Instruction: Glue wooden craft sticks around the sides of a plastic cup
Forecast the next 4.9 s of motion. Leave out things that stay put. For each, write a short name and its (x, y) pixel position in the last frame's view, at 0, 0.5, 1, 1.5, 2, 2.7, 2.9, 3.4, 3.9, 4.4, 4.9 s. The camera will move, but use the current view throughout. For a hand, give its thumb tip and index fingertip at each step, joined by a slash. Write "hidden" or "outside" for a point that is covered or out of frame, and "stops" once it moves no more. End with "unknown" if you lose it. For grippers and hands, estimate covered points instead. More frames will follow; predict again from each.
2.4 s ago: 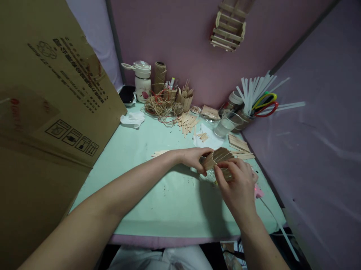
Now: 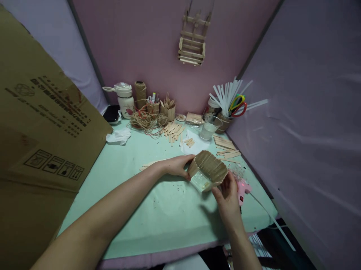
wooden craft stick: hidden hidden hidden hidden hidden (159, 167) (159, 167) (159, 167) (159, 167) (157, 169) (175, 174)
left hand: (190, 181)/(200, 162) (191, 181)/(202, 161) (192, 181)/(201, 162) (193, 181)/(202, 159) (193, 179)/(202, 158) (189, 156)/(201, 153) (190, 154)/(202, 152) (190, 154)/(199, 153) (149, 157)/(148, 158) (143, 165)/(144, 169) (160, 169)/(160, 175)
right hand: (213, 184)/(225, 168) (204, 186)/(220, 167) (202, 185)/(219, 167) (202, 186)/(219, 167) (202, 187)/(220, 169) (197, 188)/(213, 168) (196, 188)/(211, 169) (196, 189)/(210, 172) (199, 185)/(217, 171) (208, 182)/(219, 172) (220, 191)/(225, 185)

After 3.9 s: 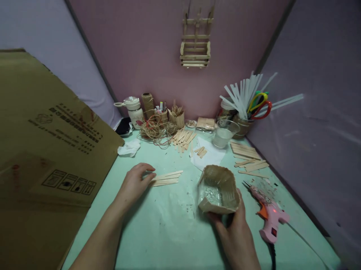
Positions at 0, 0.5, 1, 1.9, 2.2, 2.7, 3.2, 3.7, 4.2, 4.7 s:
pink hot glue gun: (271, 214) (271, 214) (271, 214) (271, 214) (271, 214) (271, 214) (271, 214) (271, 214) (272, 210) (292, 216)
wooden craft stick: (165, 184) (164, 184) (182, 195) (195, 224) (188, 207) (183, 201) (183, 203) (182, 202) (182, 205) (182, 201)
left hand: (155, 172)/(155, 172) (150, 179)/(151, 183) (165, 187)/(165, 194) (192, 220)/(188, 214) (181, 198)/(178, 195) (179, 195)/(177, 193) (178, 194)/(176, 190) (178, 194)/(176, 190) (178, 193)/(175, 189) (176, 197)/(174, 193)
right hand: (212, 207)/(235, 189) (224, 204)/(239, 190) (238, 223)/(246, 215) (199, 230)/(198, 215) (228, 205)/(259, 190) (214, 190)/(254, 179) (214, 200)/(254, 186) (259, 213)/(281, 202) (265, 216)/(274, 226) (294, 237)/(288, 223)

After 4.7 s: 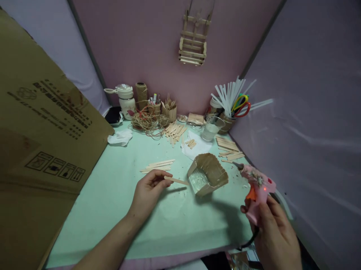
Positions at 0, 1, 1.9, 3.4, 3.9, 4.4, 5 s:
pink hot glue gun: (258, 187) (192, 209) (193, 208) (202, 204) (232, 211) (245, 192) (247, 201)
wooden craft stick: (177, 181) (166, 194) (167, 194) (166, 193) (167, 190) (174, 185) (178, 191)
left hand: (171, 178)/(169, 176) (154, 197)/(155, 196) (154, 197)/(155, 197) (154, 196)/(156, 196) (155, 193)/(156, 192) (167, 184)/(168, 184) (172, 194)/(174, 193)
right hand: (259, 199)/(256, 193) (189, 222)/(186, 214) (192, 220)/(190, 215) (201, 214)/(199, 206) (227, 223)/(222, 211) (243, 194)/(244, 194) (180, 203)/(180, 204)

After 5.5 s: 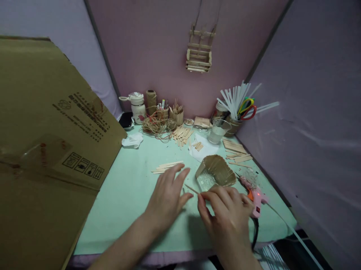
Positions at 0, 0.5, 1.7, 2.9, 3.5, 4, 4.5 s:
wooden craft stick: (193, 191) (209, 198) (201, 191) (203, 188) stops
left hand: (187, 186)/(189, 168) (203, 161)/(212, 157) (199, 189)/(219, 156) (199, 193)/(213, 172) (198, 193)/(212, 171) (198, 192)/(211, 172) (199, 195)/(210, 169)
right hand: (202, 190)/(201, 198) (222, 200)/(221, 204) (212, 184)/(213, 191) (209, 180)/(212, 187) stops

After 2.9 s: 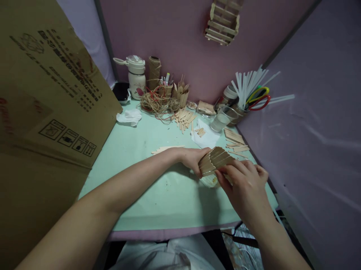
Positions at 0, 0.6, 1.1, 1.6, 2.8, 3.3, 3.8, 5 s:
left hand: (201, 177)/(216, 158) (200, 178)/(215, 157) (200, 177)/(214, 159) (200, 180)/(212, 156) (201, 179)/(214, 157) (202, 181)/(215, 151) (206, 181)/(215, 154) unknown
right hand: (218, 166)/(219, 173) (217, 167)/(219, 173) (217, 167)/(219, 172) (217, 167)/(219, 172) (234, 180)/(233, 170) (219, 178)/(216, 164) (217, 174)/(210, 165) (218, 171)/(215, 161)

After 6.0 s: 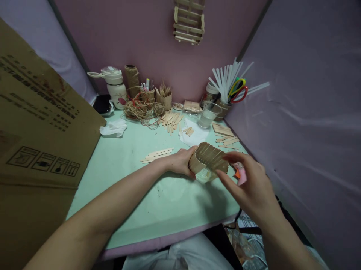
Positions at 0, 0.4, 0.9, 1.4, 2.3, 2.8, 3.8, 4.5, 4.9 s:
right hand: (219, 169)/(224, 157) (212, 179)/(228, 157) (204, 179)/(214, 162) (205, 177)/(213, 161) (203, 177)/(210, 164) (202, 177)/(210, 164) (202, 177)/(209, 164) (195, 170)/(229, 158) (199, 171)/(232, 158)

